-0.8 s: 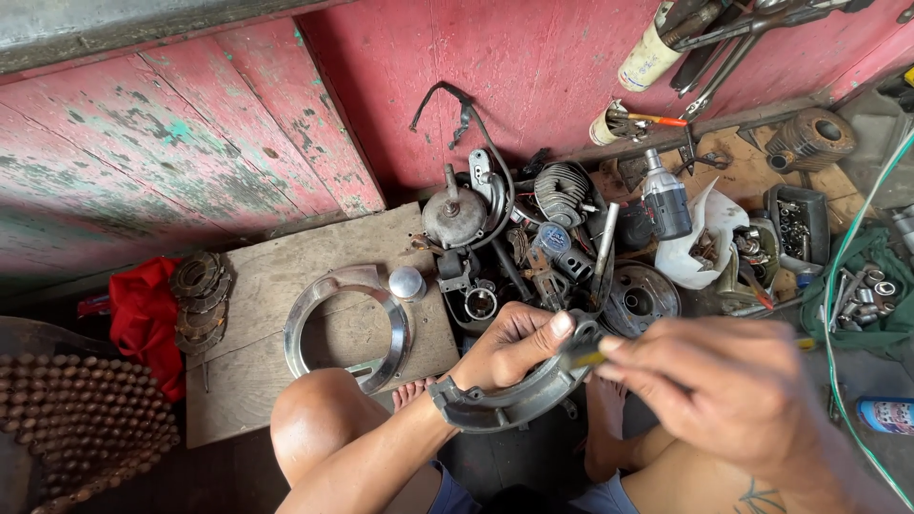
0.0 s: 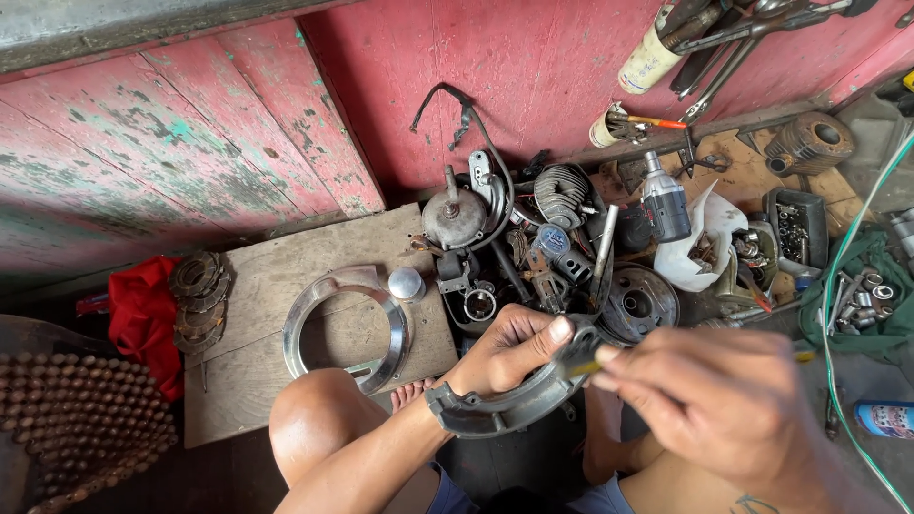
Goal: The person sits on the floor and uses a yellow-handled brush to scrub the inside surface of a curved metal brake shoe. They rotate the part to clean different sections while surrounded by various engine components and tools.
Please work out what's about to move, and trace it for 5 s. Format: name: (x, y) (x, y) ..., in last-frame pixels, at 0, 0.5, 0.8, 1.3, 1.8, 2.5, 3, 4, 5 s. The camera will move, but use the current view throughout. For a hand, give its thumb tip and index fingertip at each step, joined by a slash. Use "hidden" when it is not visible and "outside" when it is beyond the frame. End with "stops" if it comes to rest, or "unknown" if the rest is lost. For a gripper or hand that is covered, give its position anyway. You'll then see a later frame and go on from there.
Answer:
yellow-handled brush: (586, 368) (585, 367) (608, 337) (592, 358) (577, 369) (582, 361) (604, 346) (605, 348) (594, 341)
left hand: (568, 324)/(582, 373) (563, 324)/(572, 373) (562, 322)/(589, 371) (562, 322)/(559, 376) (562, 322)/(557, 376) (561, 320)/(534, 368) (565, 325)/(592, 374) (565, 328)/(593, 375) (556, 315)/(577, 373)
right hand: (595, 377)/(616, 373) (597, 375)/(612, 369) (623, 345)/(638, 335) (600, 365)/(624, 364) (587, 379)/(609, 373) (590, 371)/(609, 360) (619, 357)/(634, 340) (618, 355)/(631, 339) (605, 352)/(621, 340)

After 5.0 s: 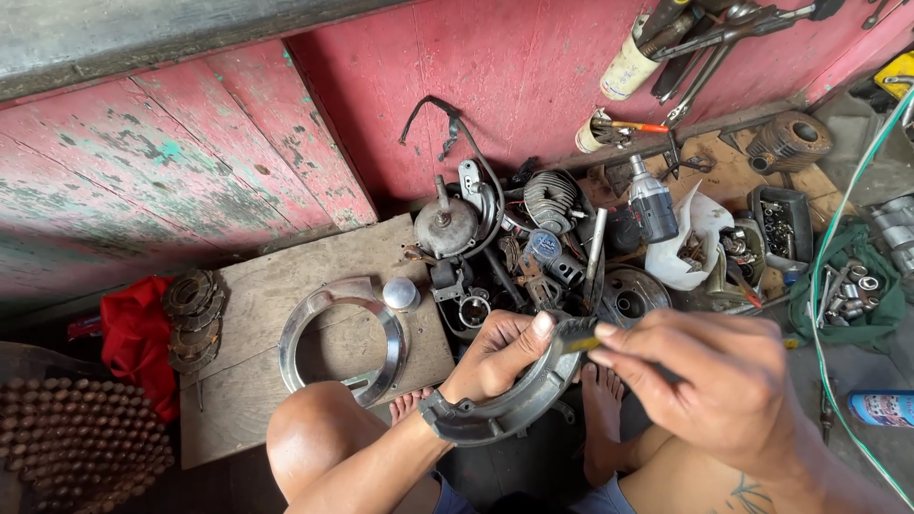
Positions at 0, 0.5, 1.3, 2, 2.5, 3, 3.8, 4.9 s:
yellow-handled brush: (586, 343) (577, 353) (595, 326) (576, 349) (585, 327) (578, 342) (580, 346) (607, 329)
left hand: (549, 319)/(571, 376) (551, 318)/(565, 377) (553, 317)/(577, 377) (554, 318)/(578, 383) (548, 313)/(580, 376) (551, 324)/(579, 371) (550, 320)/(583, 374) (552, 329)/(589, 388)
right hand: (597, 354)/(612, 341) (589, 361)/(608, 353) (607, 336)/(622, 328) (592, 357)/(603, 351) (600, 334)/(615, 335) (592, 355)/(606, 349) (590, 356)/(612, 359) (622, 339)/(635, 329)

